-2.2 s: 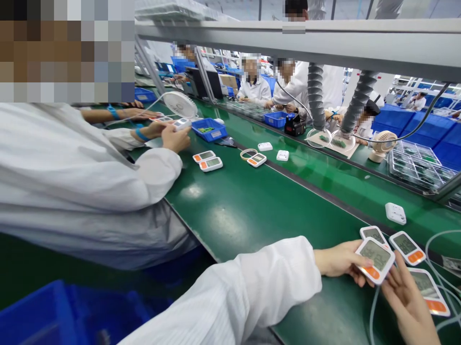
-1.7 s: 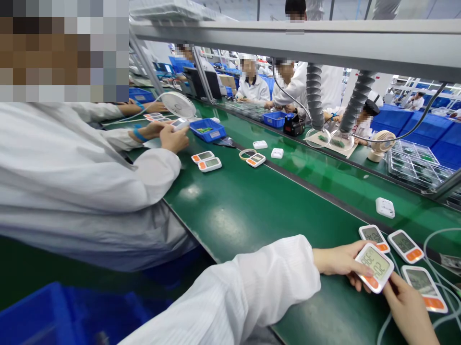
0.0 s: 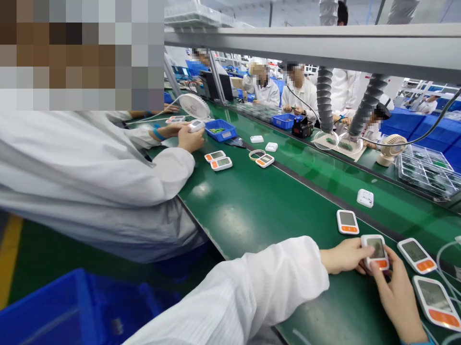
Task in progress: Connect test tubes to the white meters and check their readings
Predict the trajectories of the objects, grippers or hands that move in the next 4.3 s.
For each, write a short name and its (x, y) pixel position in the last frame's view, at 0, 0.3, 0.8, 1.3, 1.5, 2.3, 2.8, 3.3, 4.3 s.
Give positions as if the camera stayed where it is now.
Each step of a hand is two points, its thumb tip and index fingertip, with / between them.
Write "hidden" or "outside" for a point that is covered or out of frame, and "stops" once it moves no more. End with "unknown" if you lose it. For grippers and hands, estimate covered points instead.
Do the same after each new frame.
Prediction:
white meter with orange buttons: (375, 252) (373, 258) (359, 220) (331, 203) (334, 208) stops
white meter with orange buttons: (437, 303) (437, 303) (437, 303) (423, 285) (426, 277) (376, 263) (354, 210) (319, 196) (319, 200)
white meter with orange buttons: (416, 255) (416, 255) (416, 255) (416, 255) (416, 255) (416, 255) (416, 255) (417, 250) (376, 257)
left hand: (377, 249)/(377, 252) (374, 244)/(372, 256) (367, 240)/(366, 223) (329, 203)/(327, 196) (338, 206)/(326, 204) (384, 276)/(382, 260) (359, 221)/(355, 207) (318, 190)/(317, 188) (383, 256)/(380, 251)
right hand: (380, 260)/(387, 246) (384, 266)/(378, 262) (390, 268)/(390, 256) (416, 283)/(431, 266) (412, 273)/(436, 261) (390, 272)/(384, 251) (384, 268)/(387, 261) (398, 263)/(405, 252) (391, 270)/(389, 253)

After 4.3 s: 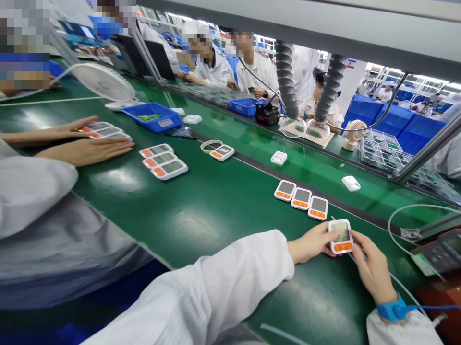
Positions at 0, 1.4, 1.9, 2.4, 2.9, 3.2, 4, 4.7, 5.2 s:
white meter with orange buttons: (318, 208) (318, 208) (318, 208) (318, 208) (318, 208) (318, 208) (318, 208) (318, 205) (319, 183)
white meter with orange buttons: (301, 198) (301, 198) (301, 198) (301, 198) (301, 198) (301, 198) (295, 196) (291, 194) (300, 177)
white meter with orange buttons: (285, 191) (285, 191) (285, 191) (292, 192) (283, 192) (306, 175) (335, 171) (341, 169) (341, 169)
white meter with orange buttons: (340, 236) (337, 231) (269, 175) hidden hidden hidden (326, 165) (331, 163) (331, 163)
translucent air tube: hidden (350, 253) (340, 225) (339, 227) (338, 226) (338, 225) (338, 223) (339, 223) (339, 218)
left hand: (344, 234)/(344, 230) (340, 244)/(340, 226) (266, 171)/(268, 170) (299, 198)/(293, 181) (285, 204)/(285, 185) (305, 187)/(303, 170) (340, 185)/(330, 174) (327, 211)/(323, 198) unknown
right hand: (352, 245)/(351, 231) (352, 239)/(353, 236) (345, 241)/(346, 234) (345, 242)/(345, 235) (344, 243)/(345, 236) (345, 241)/(345, 235) (346, 239)/(344, 233) (345, 240)/(343, 233) (342, 236)/(346, 231)

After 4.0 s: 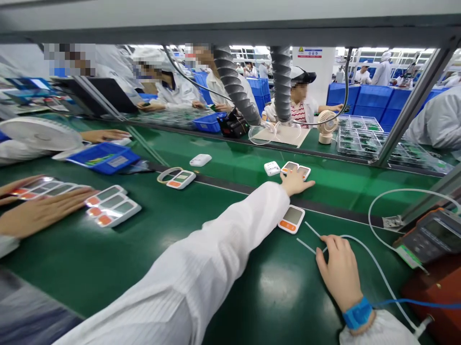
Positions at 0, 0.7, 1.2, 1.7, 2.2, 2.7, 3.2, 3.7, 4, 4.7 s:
white meter with orange buttons: (292, 218) (301, 212) (265, 207) (172, 193) stops
white meter with orange buttons: (273, 209) (273, 206) (241, 200) (168, 185) stops
white meter with orange buttons: (303, 172) (164, 177) stops
white meter with orange buttons: (290, 168) (161, 170) stops
left hand: (315, 184)/(305, 174) (301, 218)/(297, 204) unknown

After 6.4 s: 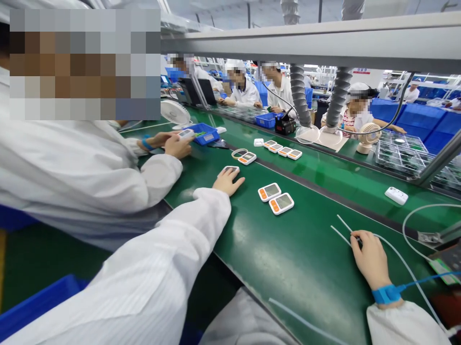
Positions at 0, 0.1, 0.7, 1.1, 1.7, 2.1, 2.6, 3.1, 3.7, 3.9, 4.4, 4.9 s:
white meter with orange buttons: hidden (237, 174) (297, 214) (336, 208) (351, 223) (351, 224) (352, 226) stops
translucent air tube: (403, 261) (403, 261) (403, 261) (409, 273) (407, 269) (407, 269) (409, 272) (407, 272) (408, 270) (408, 271) (405, 265) (407, 271)
right hand: (354, 237)/(352, 237) (355, 237)/(352, 237) (360, 241)/(353, 234) (358, 235)/(355, 233) (362, 230)/(359, 232) stops

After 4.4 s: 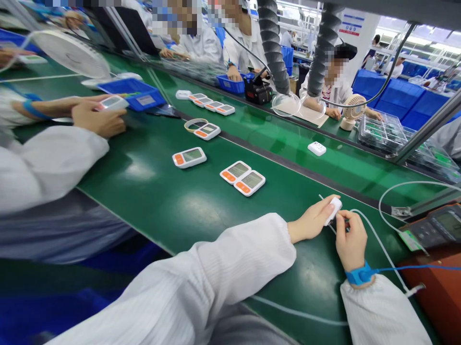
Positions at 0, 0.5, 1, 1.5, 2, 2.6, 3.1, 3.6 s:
white meter with orange buttons: (250, 182) (250, 182) (250, 182) (250, 182) (250, 182) (250, 182) (274, 189) (328, 200)
white meter with orange buttons: (333, 210) (333, 210) (333, 209) (333, 210) (341, 209) (369, 203) stops
translucent air tube: (380, 244) (381, 249) (381, 247) (382, 255) (384, 255) (390, 244) (393, 248) (393, 248)
translucent air tube: (321, 197) (321, 197) (321, 197) (321, 197) (321, 197) (321, 197) (321, 197) (333, 221)
left hand: (334, 204)/(340, 200) (336, 207)/(340, 198) (336, 211)/(341, 200) (337, 210)/(339, 198) (342, 218)/(338, 198) (316, 208)/(320, 203) (279, 198)/(282, 184) (329, 190)/(331, 185)
right hand: (339, 216)/(336, 218) (339, 214)/(339, 217) (340, 216)/(337, 220) (341, 216)/(341, 215) (342, 213)/(341, 208) (352, 213)/(359, 205) (336, 222)/(335, 216) (346, 223)/(340, 217)

